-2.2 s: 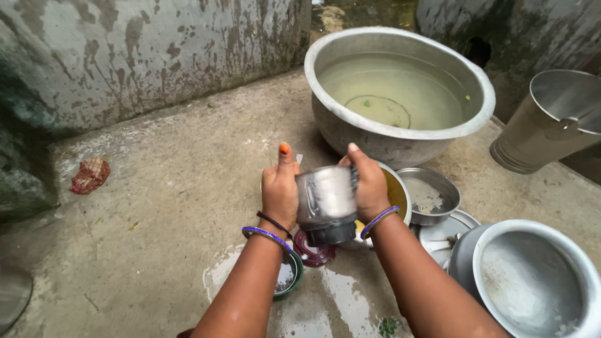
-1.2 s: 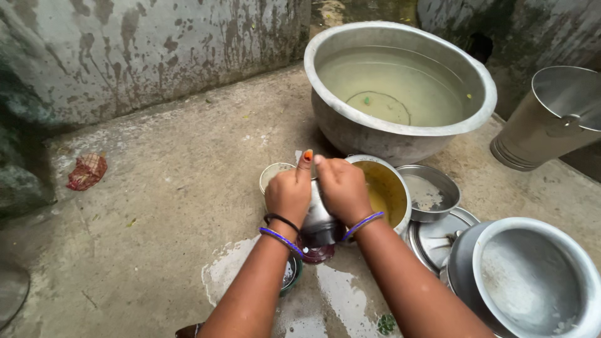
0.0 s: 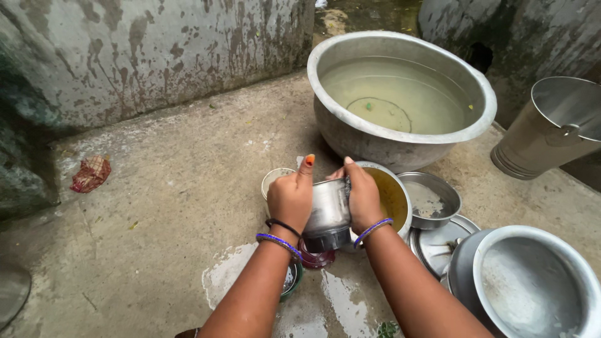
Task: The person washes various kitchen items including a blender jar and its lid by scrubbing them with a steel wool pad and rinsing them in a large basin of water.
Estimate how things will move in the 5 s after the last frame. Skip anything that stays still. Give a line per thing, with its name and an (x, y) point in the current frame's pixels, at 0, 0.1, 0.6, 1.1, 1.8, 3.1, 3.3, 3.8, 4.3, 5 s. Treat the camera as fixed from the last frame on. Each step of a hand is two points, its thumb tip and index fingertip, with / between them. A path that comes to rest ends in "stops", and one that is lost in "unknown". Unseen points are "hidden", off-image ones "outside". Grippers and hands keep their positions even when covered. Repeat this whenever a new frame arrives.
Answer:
steel blender jar with black base: (327, 212) (324, 209) (323, 213) (321, 190) (303, 179) (308, 198) (302, 199) (299, 197) (306, 201) (298, 207)
steel wool pad: (347, 186) (341, 183) (350, 173) (360, 162) (313, 154) (291, 207) (294, 201) hidden hidden (303, 204)
left hand: (311, 159)/(307, 188) (305, 157)/(302, 187) (292, 160)/(288, 192) (293, 174)/(312, 177) (269, 163)/(294, 157) (275, 179)/(293, 180) (273, 177)/(290, 177) (277, 181)/(300, 178) (284, 175)/(304, 185) (271, 188)/(289, 187)
right hand: (350, 157)/(336, 175) (346, 163)/(325, 174) (334, 166)/(308, 178) (352, 165)/(349, 152) (314, 174)/(321, 150) (292, 213)/(285, 190) (300, 245)/(283, 210) (317, 181)/(309, 177) (306, 240)/(292, 220) (308, 247)/(298, 220)

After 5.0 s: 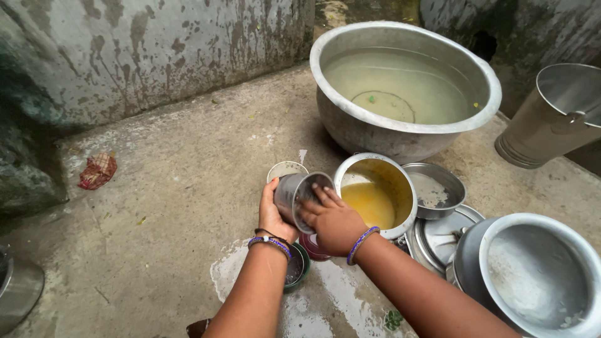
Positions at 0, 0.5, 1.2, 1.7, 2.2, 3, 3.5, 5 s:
steel blender jar with black base: (300, 198) (298, 187) (303, 189) (306, 187) (301, 190) (327, 206) (318, 203) (301, 180)
steel wool pad: (306, 194) (305, 173) (304, 193) (318, 183) (333, 173) (349, 165) hidden hidden
left hand: (274, 180)/(292, 179) (264, 164)/(300, 160) (272, 169)/(293, 169) (271, 168)/(296, 170) (277, 179)/(301, 172) (301, 164)/(303, 189) (303, 163)/(302, 189) (255, 150)/(275, 178)
right hand: (312, 237)/(302, 210) (316, 173)/(309, 169) (303, 226)/(296, 195) (292, 214)/(295, 194) (311, 170)/(300, 173) (351, 146)/(348, 161) (336, 166)/(335, 163) (336, 167)/(326, 164)

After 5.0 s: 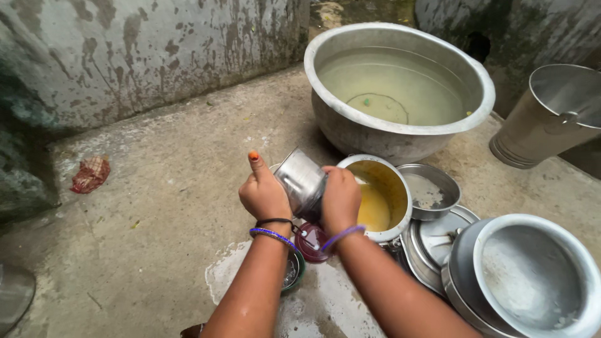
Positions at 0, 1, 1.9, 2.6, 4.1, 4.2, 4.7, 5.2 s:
steel blender jar with black base: (300, 183) (297, 191) (288, 181) (285, 183) (293, 176) (290, 174) (286, 176) (289, 183)
steel wool pad: hidden (351, 187) (324, 177) (305, 187) (322, 193) (332, 174) (326, 175) (323, 181)
left hand: (255, 154)/(275, 181) (262, 161)/(270, 177) (253, 152)/(264, 180) (258, 151)/(263, 169) (263, 145)/(263, 175) (258, 144)/(261, 171) (256, 148)/(258, 178) (258, 155)/(265, 179)
right hand: (336, 170)/(326, 168) (360, 169)/(353, 171) (319, 182)/(326, 172) (313, 188)/(305, 183) (319, 176)/(321, 172) (322, 175)/(329, 165) (317, 175)/(329, 168) (317, 183)/(325, 172)

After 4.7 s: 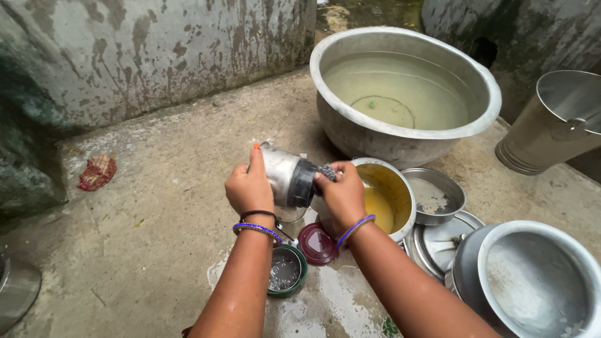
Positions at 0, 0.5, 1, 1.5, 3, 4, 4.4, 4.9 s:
steel blender jar with black base: (286, 176) (289, 183) (282, 178) (283, 176) (310, 178) (297, 174) (303, 172) (330, 206)
steel wool pad: (327, 175) (324, 180) (311, 190) (316, 172) hidden hidden hidden hidden
left hand: (257, 147)/(259, 177) (258, 155)/(265, 178) (249, 146)/(255, 175) (252, 145)/(258, 174) (286, 146)/(278, 177) (272, 152)/(286, 173) (284, 150)/(291, 177) (300, 162)/(300, 186)
right hand: (317, 174)/(330, 168) (318, 182)/(326, 172) (307, 194)/(314, 183) (307, 176)/(313, 165) (332, 163)/(315, 172) (306, 179)/(306, 160) (309, 186)/(317, 164) (358, 165)/(333, 184)

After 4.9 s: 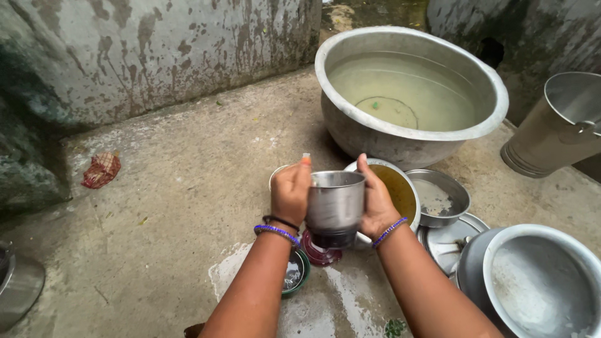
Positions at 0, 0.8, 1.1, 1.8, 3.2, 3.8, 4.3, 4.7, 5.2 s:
steel blender jar with black base: (334, 207) (271, 206) (263, 209) (257, 220) (245, 223) stops
steel wool pad: hidden (318, 211) (313, 237) hidden (328, 208) (308, 239) (290, 239) (292, 237) (325, 239)
maroon plastic lid: (321, 250) (321, 250) (312, 231) (309, 236) (307, 224) (278, 242) (280, 238) (280, 234) (263, 231)
small green soap bowl: (291, 270) (291, 270) (291, 270) (291, 270) (247, 272) (223, 281) stops
left hand: (305, 162)/(304, 186) (258, 215)/(267, 202) (255, 226)/(257, 213) (254, 219)/(230, 219) (282, 270)/(286, 264) (258, 216)/(294, 222) (276, 212)/(289, 220) (289, 219)/(282, 209) (250, 208)/(262, 208)
right hand: (363, 165)/(338, 184) (308, 215)/(316, 206) (310, 249)/(317, 232) (312, 262)/(310, 229) (318, 215)/(330, 204) (299, 245)/(298, 239) (279, 245)/(280, 245) (288, 245)/(297, 245) (322, 244)/(328, 243)

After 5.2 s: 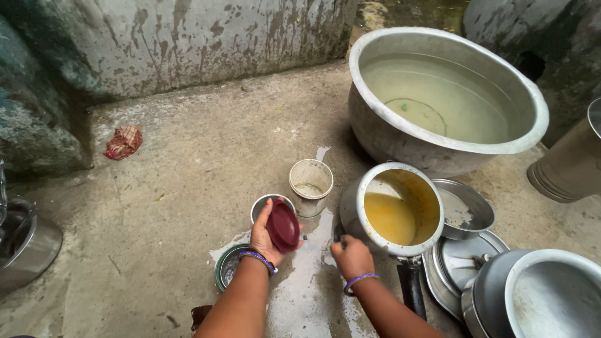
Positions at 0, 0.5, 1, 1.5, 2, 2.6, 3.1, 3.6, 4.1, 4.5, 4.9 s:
steel wool pad: (339, 239) (315, 208) (308, 209) (322, 195) (306, 195) (322, 186) (314, 189) (316, 195) (312, 195) (327, 178) (365, 169)
maroon plastic lid: (284, 226) (306, 225) (307, 222) (315, 208) (309, 200) (313, 198) (314, 193) (319, 194) (314, 190) (321, 190) (339, 192)
left hand: (269, 200)/(281, 201) (286, 195)/(318, 197) (297, 198)/(322, 192) (307, 187)/(328, 174) (289, 175)/(320, 165) (301, 175)/(325, 164) (305, 174)/(326, 160) (312, 178)/(332, 162) (302, 168)/(313, 165) (310, 162)/(330, 170) (337, 181)/(340, 166)
right hand: (336, 245)/(342, 244) (319, 208)/(321, 203) (320, 221)/(309, 210) (328, 204)/(324, 197) (309, 215)/(299, 200) (313, 202)/(317, 181) (318, 197)/(314, 184) (318, 196)/(318, 206) (315, 206)/(317, 191) (331, 187)/(329, 176) (385, 162)/(366, 166)

